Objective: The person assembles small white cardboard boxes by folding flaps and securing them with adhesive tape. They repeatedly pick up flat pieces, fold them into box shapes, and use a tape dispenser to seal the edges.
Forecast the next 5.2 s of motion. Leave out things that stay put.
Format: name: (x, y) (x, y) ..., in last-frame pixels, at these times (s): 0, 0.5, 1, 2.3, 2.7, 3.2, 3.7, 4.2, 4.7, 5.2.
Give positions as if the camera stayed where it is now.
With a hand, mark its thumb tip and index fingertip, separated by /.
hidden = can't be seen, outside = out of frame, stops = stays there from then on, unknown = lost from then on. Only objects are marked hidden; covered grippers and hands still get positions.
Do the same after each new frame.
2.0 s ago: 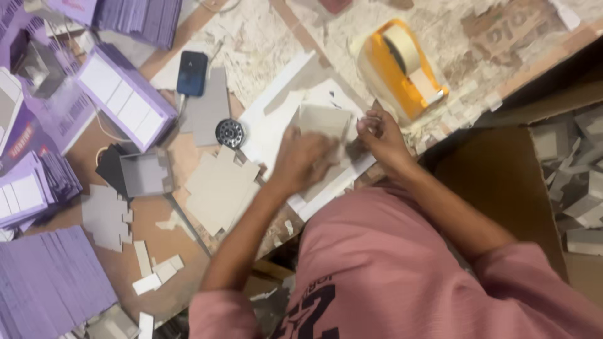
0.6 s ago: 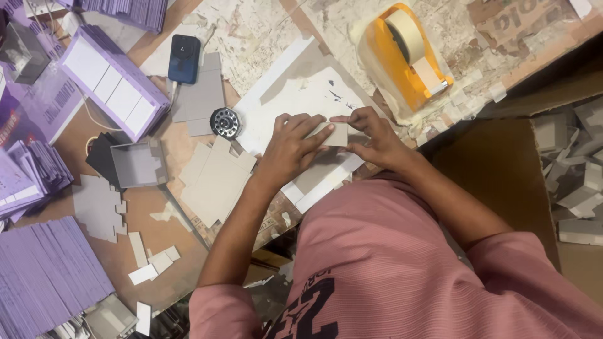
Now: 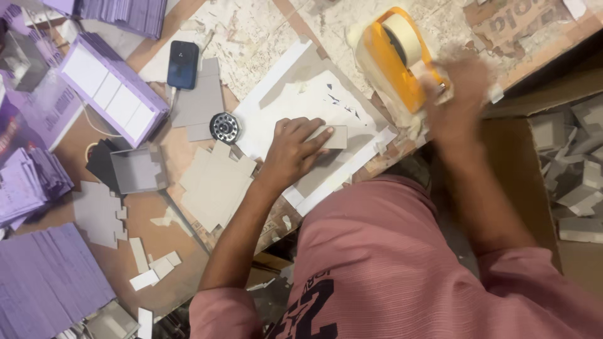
right hand: (406, 89)/(421, 70) (440, 91)/(445, 102) (470, 85)/(483, 71) (392, 126)/(404, 84) (357, 133)/(360, 85) (352, 133)/(361, 92) (350, 139)/(358, 102) (344, 139)/(352, 102) (352, 134)/(356, 113) (351, 131)/(356, 103)

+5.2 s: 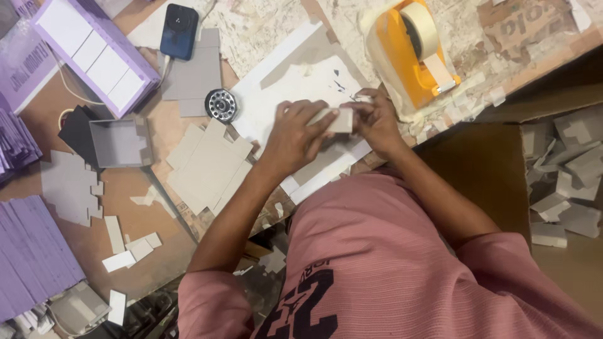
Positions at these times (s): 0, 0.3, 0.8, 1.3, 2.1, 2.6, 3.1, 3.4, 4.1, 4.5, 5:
small grey-white cardboard box: (335, 121) (310, 121) (321, 125) (329, 133) (332, 130) (333, 130) (334, 128) (330, 130) (318, 124) (317, 127) (358, 130)
left hand: (332, 134)/(337, 110) (328, 119)/(295, 86) (329, 111)/(298, 87) (333, 148)/(339, 118) (342, 146)/(338, 112) (342, 145)/(339, 111) (343, 148)/(336, 105) (342, 148)/(333, 106) (331, 160)/(329, 154) (336, 161)/(332, 139) (299, 130)/(283, 98)
right hand: (352, 121)/(360, 93) (341, 156)/(361, 112) (338, 142)/(347, 112) (344, 131)/(348, 104) (354, 117)/(351, 105) (347, 130)/(347, 90) (335, 133)/(332, 120) (344, 128)/(340, 135) (352, 119)/(350, 94) (354, 144)/(342, 113) (394, 131)/(397, 100)

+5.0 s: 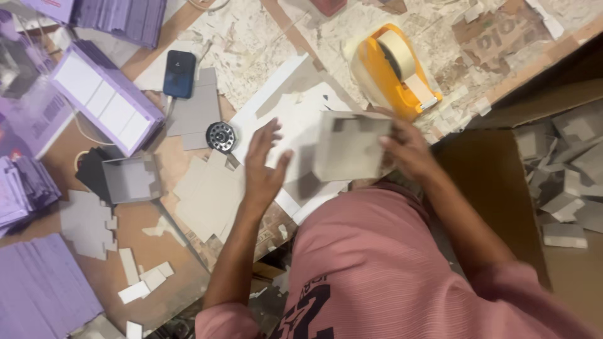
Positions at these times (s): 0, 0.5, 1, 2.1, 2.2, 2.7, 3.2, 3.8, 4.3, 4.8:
small grey-white cardboard box: (209, 195) (209, 195) (202, 191) (284, 154) (293, 151) (291, 146) (293, 146) (293, 147) (299, 142) (298, 138)
left hand: (294, 152)/(277, 122) (212, 180)/(192, 178) (206, 189)/(178, 193) (278, 146)/(281, 137) (289, 150)/(289, 134) (305, 157)/(300, 128) (306, 157)/(301, 129) stops
right hand: (387, 145)/(387, 115) (489, 181)/(505, 148) (233, 169)/(237, 152) (330, 142)/(310, 123) (328, 142)/(310, 123) (313, 145)/(305, 123) (316, 148)/(306, 123) (395, 96)/(413, 72) (425, 92)/(423, 93) (437, 107)/(453, 90)

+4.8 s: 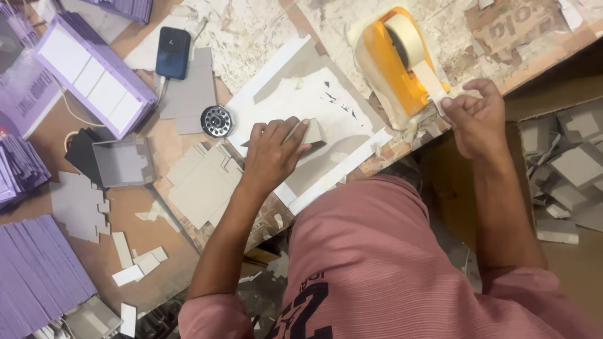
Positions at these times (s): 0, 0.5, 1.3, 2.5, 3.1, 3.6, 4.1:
small grey-white cardboard box: (306, 135) (307, 135) (308, 133) (306, 139) (309, 137) (302, 155) (307, 155)
left hand: (309, 146)/(306, 120) (311, 146)/(308, 120) (311, 145)/(309, 119) (312, 151)/(309, 124) (313, 152)/(304, 122) (299, 132)/(274, 104) (288, 137)/(289, 130)
right hand: (446, 101)/(464, 84) (477, 99)/(479, 83) (475, 103)/(477, 108) (317, 131)/(329, 132) (324, 130)/(333, 130) (322, 185)/(317, 150) (324, 193)/(314, 165)

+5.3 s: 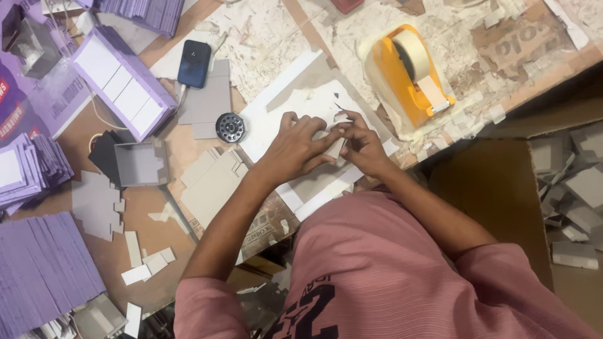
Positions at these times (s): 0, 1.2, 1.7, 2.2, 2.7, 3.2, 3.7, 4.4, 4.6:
small grey-white cardboard box: (330, 148) (333, 147) (333, 146) (331, 144) (333, 143) (328, 133) (337, 134) (340, 145) (340, 146)
left hand: (334, 163)/(340, 133) (339, 159)/(346, 132) (337, 159)/(345, 129) (338, 161)/(342, 125) (340, 160)/(342, 128) (337, 175)/(339, 168) (332, 156)/(339, 130) (336, 160)/(343, 143) (336, 160)/(343, 143)
right hand: (339, 150)/(336, 139) (365, 141)/(383, 112) (345, 141)/(359, 123) (345, 145)/(345, 146) (351, 143)/(344, 141) (352, 130)/(355, 100) (351, 153)/(350, 131) (437, 97)/(440, 101) (444, 100)/(441, 105)

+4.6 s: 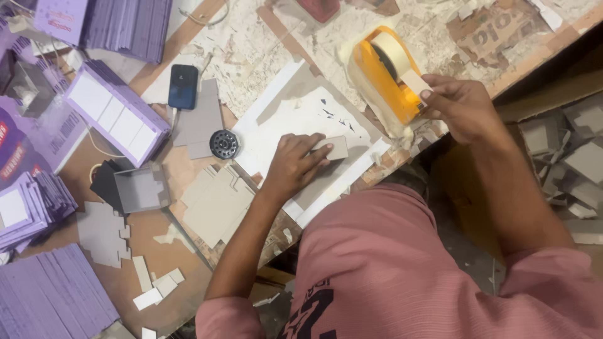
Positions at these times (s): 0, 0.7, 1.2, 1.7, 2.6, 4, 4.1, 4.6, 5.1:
small grey-white cardboard box: (329, 149) (329, 146) (330, 147) (328, 147) (329, 148) (329, 148) (331, 149) (331, 147) (323, 160)
left hand: (326, 163)/(331, 146) (326, 160)/(331, 143) (327, 161)/(332, 144) (326, 161)/(330, 143) (332, 168)/(330, 146) (330, 164)/(330, 144) (330, 164)/(330, 145) (331, 164)/(329, 146) (318, 141)/(303, 127)
right hand: (426, 92)/(424, 97) (464, 96)/(493, 67) (431, 95)/(462, 64) (433, 116)/(459, 87) (370, 140)/(380, 97) (344, 145)/(344, 122) (344, 146)/(345, 124) (345, 139)/(349, 125) (333, 172)/(346, 127)

